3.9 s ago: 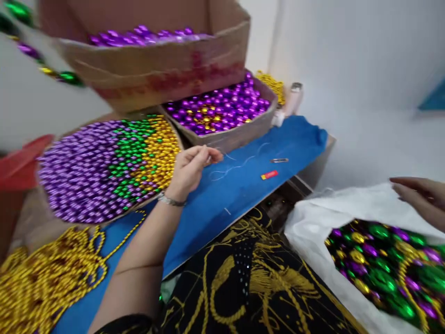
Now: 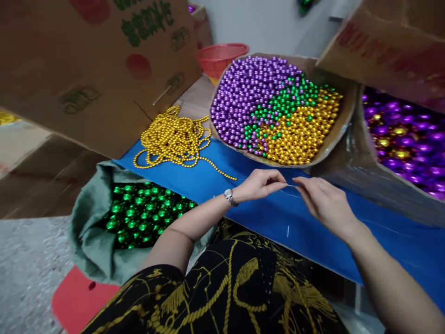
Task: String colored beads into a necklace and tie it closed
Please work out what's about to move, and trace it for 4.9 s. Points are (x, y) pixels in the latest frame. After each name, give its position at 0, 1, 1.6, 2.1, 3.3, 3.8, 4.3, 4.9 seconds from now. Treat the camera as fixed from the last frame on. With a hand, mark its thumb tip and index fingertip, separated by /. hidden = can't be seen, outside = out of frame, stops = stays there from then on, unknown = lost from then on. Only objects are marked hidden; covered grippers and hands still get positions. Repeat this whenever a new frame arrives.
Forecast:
thin white thread: (296, 191) (339, 208) (334, 205) (341, 207) (314, 206) (318, 201) (317, 200) (312, 198)
short gold bead strand: hidden hidden hidden hidden (289, 200) (252, 217) (250, 217) (254, 219)
left hand: (287, 185)/(286, 185) (278, 188)/(275, 191) (277, 186)/(276, 187) (277, 182)/(274, 187) (250, 197)/(253, 196) (218, 205)/(217, 202) (213, 202)/(211, 200) (213, 201)/(212, 200)
right hand: (297, 190)/(291, 183) (286, 190)/(280, 186) (277, 187)/(275, 184) (296, 172)/(292, 177) (329, 211)/(340, 220) (296, 231)/(301, 239) (290, 232)/(296, 239) (291, 233)/(297, 240)

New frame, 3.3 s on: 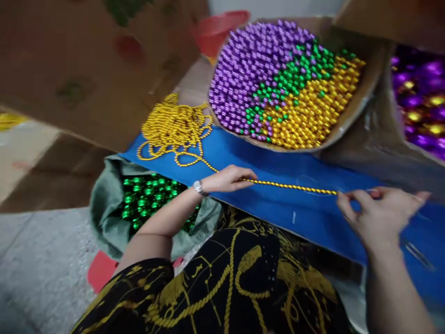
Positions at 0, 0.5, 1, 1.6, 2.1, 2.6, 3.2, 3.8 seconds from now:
thin white thread: (323, 193) (328, 187) (328, 187) (321, 184) (322, 184) (324, 185) (322, 201) (349, 193)
long gold bead strand: (174, 130) (185, 130) (184, 130) (179, 128) stops
short gold bead strand: (296, 187) (257, 205) (255, 205) (259, 206) (258, 206) (254, 204) (299, 181) (331, 187)
left hand: (254, 185)/(257, 184) (221, 193)/(220, 191) (217, 191)/(215, 189) (217, 190)/(216, 189) (216, 189)/(216, 190) (214, 188)/(214, 189) (253, 169)/(252, 171) (247, 174)/(240, 176)
right hand: (340, 198)/(352, 207) (303, 219)/(309, 226) (297, 219)/(303, 226) (298, 220)/(305, 227) (297, 220)/(304, 227) (297, 219)/(302, 226) (341, 189)/(344, 189) (285, 178)/(283, 177)

